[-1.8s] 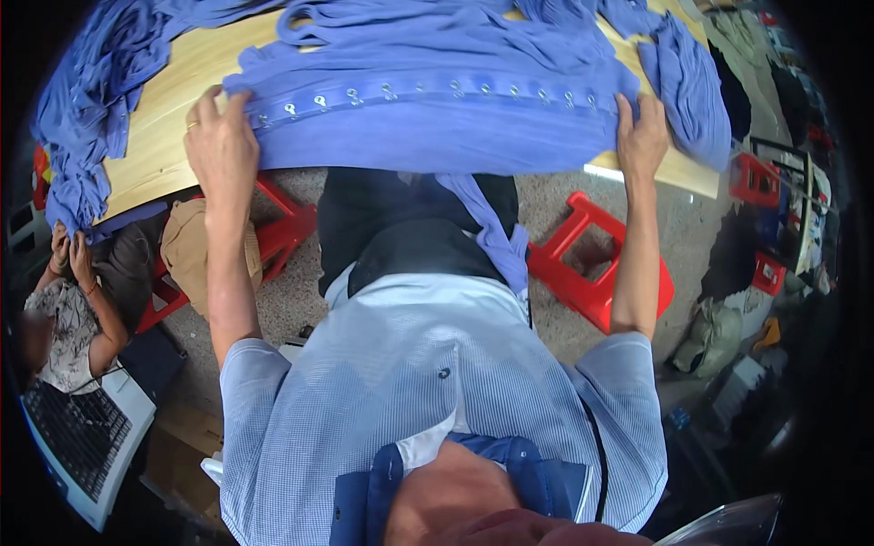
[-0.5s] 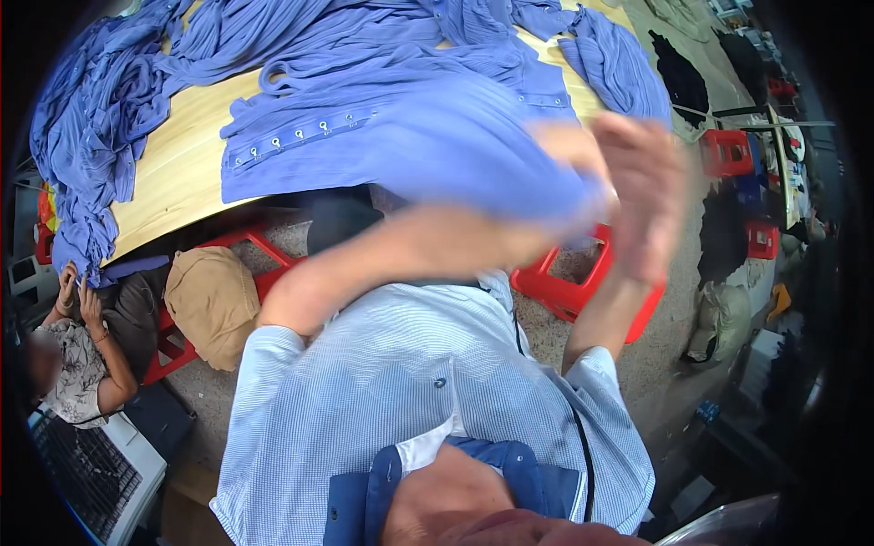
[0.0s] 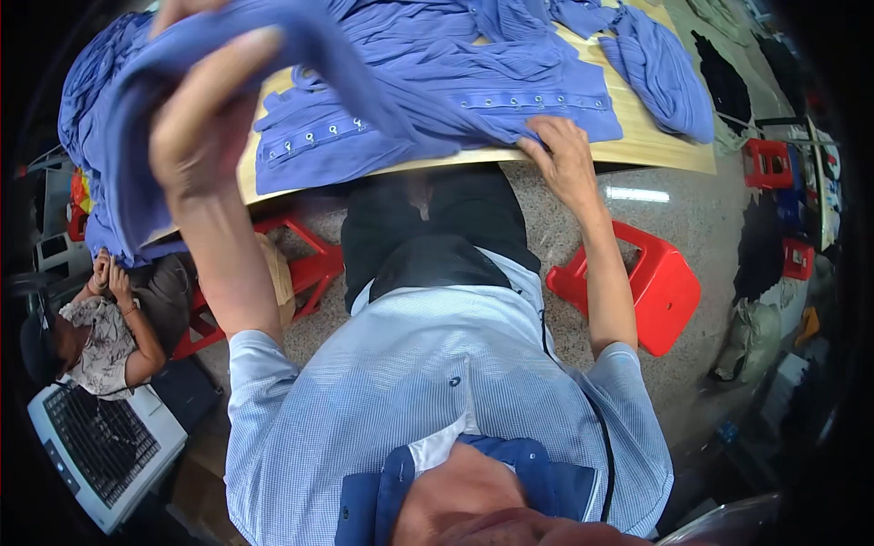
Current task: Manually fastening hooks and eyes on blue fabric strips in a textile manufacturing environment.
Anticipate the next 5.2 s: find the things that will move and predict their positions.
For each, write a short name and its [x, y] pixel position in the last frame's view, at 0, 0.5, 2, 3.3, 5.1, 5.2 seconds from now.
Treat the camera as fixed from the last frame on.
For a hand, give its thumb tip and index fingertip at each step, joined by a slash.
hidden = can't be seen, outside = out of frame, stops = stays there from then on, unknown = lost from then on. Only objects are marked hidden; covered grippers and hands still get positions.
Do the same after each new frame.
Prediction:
blue ribbed hook-and-eye top: [417, 98] [426, 92] [414, 115] [453, 110] [430, 114] [420, 97]
left hand: [224, 59]/[199, 19] [312, 56]/[311, 13] [286, 127]/[288, 113] outside unknown
right hand: [523, 147]/[531, 128] [473, 137]/[488, 87] [541, 112]/[545, 104] [505, 92]/[541, 54] [520, 36]/[511, 21] [548, 41]/[537, 26]

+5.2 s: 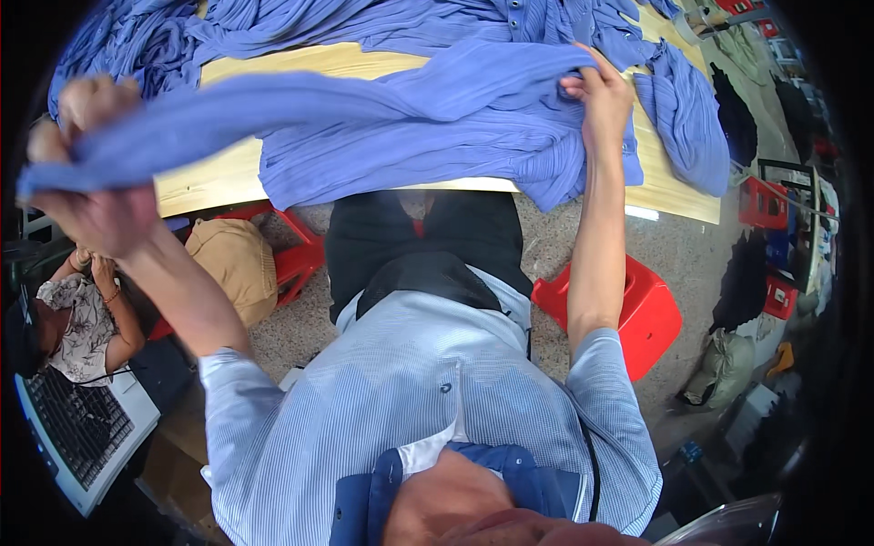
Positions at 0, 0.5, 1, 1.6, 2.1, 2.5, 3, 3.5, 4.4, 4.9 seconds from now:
blue ribbed hook-and-eye top: [444, 123] [441, 132] [448, 120] [440, 143] [444, 133] [426, 138] [438, 145] [455, 137] [536, 123] [527, 135]
left hand: [38, 176]/[88, 143] [253, 136]/[254, 142] [234, 136]/[245, 126] [280, 151]/[267, 159] [316, 150]/[279, 133] [317, 164]/[290, 161] [294, 211]/[310, 200] [256, 223]/[258, 207] [514, 148]/[528, 102] [474, 116]/[453, 73]
right hand: [580, 63]/[570, 45] [547, 87]/[540, 57] [621, 107]/[622, 95] [603, 125]/[597, 116] [517, 123]/[533, 80] [457, 124]/[471, 76] [415, 149]/[410, 103] [368, 172]/[387, 114] [592, 111]/[596, 93] [582, 114]/[594, 97]

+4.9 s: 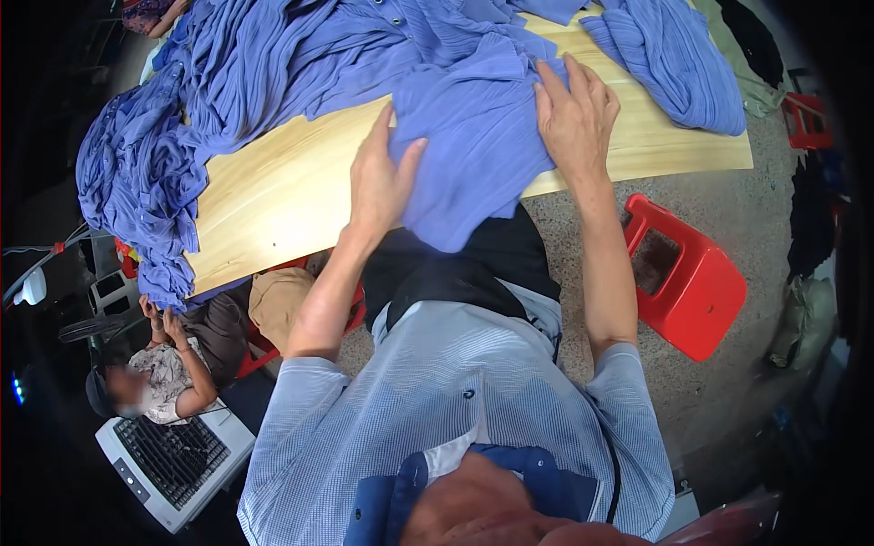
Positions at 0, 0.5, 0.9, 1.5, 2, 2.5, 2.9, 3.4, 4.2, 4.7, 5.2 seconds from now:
blue ribbed hook-and-eye top: [471, 143] [517, 143] [541, 159] [625, 154] [674, 47] [667, 40] [662, 41] [672, 42] stops
blue ribbed hook-and-eye top: hidden hidden hidden hidden hidden hidden hidden [281, 9] outside [276, 6] [283, 7]
left hand: [420, 142]/[388, 106] [489, 126]/[434, 107] [495, 132]/[494, 127] [583, 87]/[571, 68] [656, 20]/[634, 11] [660, 63]/[622, 42] [524, 174]/[517, 135] [403, 200]/[387, 184] [401, 211]/[387, 193] [336, 161]/[304, 138] [299, 89]/[243, 65]
right hand: [538, 90]/[544, 66] [525, 197]/[572, 173] [554, 185]/[568, 163] [663, 130]/[648, 106] [705, 42]/[699, 30] [657, 27]/[676, 2] [666, 21]/outside outside outside outside outside

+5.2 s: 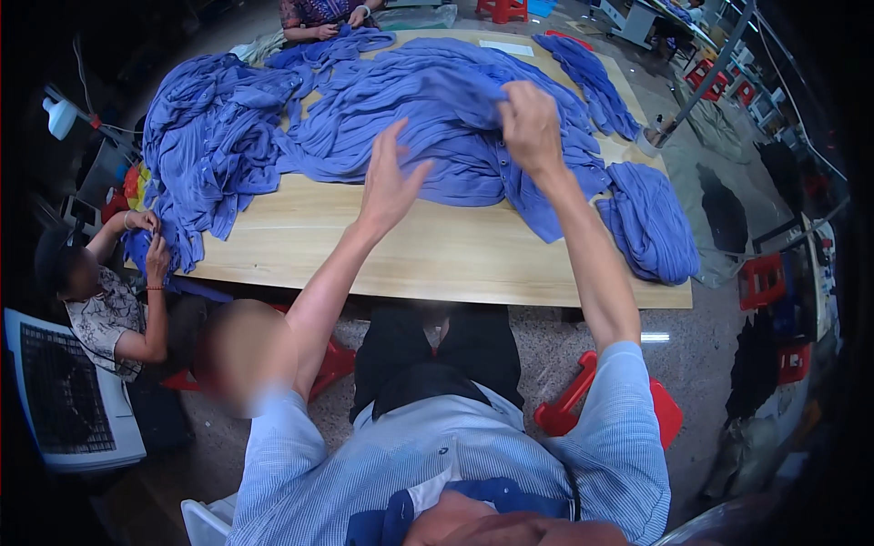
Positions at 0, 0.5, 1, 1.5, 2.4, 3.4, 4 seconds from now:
blue ribbed hook-and-eye top: [437, 102] [433, 199] [428, 242] [425, 246] [449, 241] [445, 229] [456, 219]
left hand: [426, 166]/[404, 124] [355, 241]/[366, 227] [310, 286]/[325, 271] [279, 249]/[296, 240] [342, 226]/[344, 217] [350, 234]/[360, 229] [376, 255]/[369, 247]
right hand: [498, 108]/[501, 101] [531, 290]/[537, 280] [553, 295]/[562, 269] [526, 248]/[533, 239] [575, 239]/[580, 235] [553, 253]/[551, 226] [581, 232]/[580, 216]

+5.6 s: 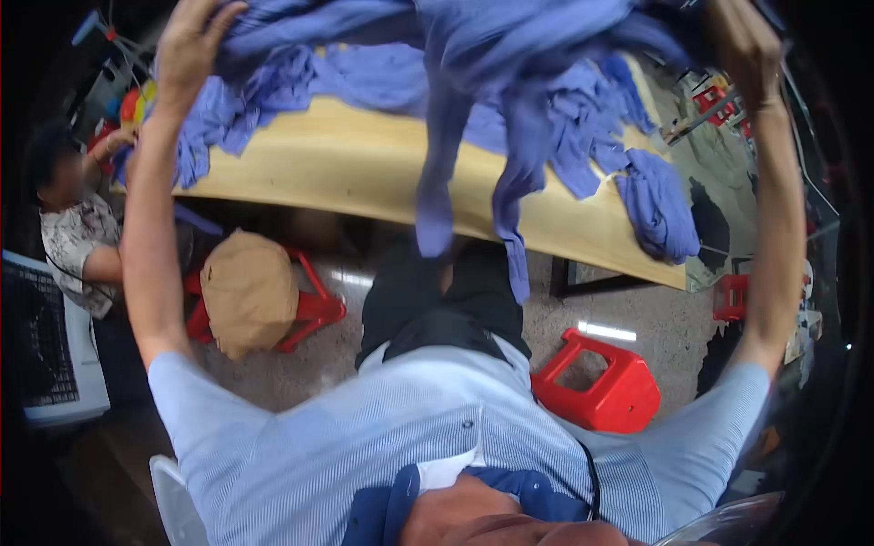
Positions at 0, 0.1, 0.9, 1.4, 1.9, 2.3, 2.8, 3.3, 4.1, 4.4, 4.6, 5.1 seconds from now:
blue ribbed hook-and-eye top: [478, 41] [449, 104] [428, 158] [434, 163] [422, 192] [423, 190] [402, 173] [415, 167] [459, 198] [473, 207] [476, 207] [488, 202]
left hand: [236, 11]/[225, 4] [292, 71]/[282, 63] [406, 187]/[390, 163] [349, 198]/[356, 194] [491, 210]/[480, 171] [504, 173]/[500, 167] [450, 150]/[439, 150] [493, 181]/[505, 166] [366, 174]/[354, 159] [394, 193]/[385, 174] [403, 199]/[401, 182] [420, 199]/[407, 191]

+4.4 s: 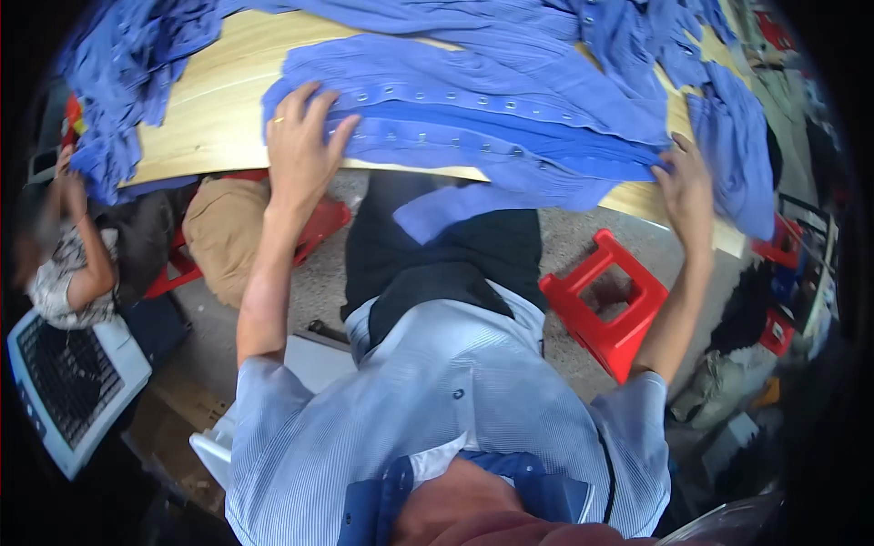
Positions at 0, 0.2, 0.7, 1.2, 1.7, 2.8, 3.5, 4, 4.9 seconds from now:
blue ribbed hook-and-eye top: [471, 123] [475, 125] [493, 121] [483, 126] [462, 117] [465, 106] [454, 110] [465, 105] [472, 104]
left hand: [352, 115]/[335, 92] [364, 124]/[356, 102] [386, 123]/[366, 113] [338, 115]/[318, 116] [328, 93]/[294, 86] [297, 74]/[291, 72] [325, 107]/[341, 77] [330, 89]/[331, 81] [322, 91]/[321, 85]
right hand: [658, 169]/[666, 157] [609, 190]/[622, 161] [640, 147]/[643, 153] [629, 166]/[653, 167] [653, 123]/[667, 134] [676, 126]/[672, 113] [354, 104]/[341, 94] [342, 114]/[328, 101] [325, 119]/[319, 115]

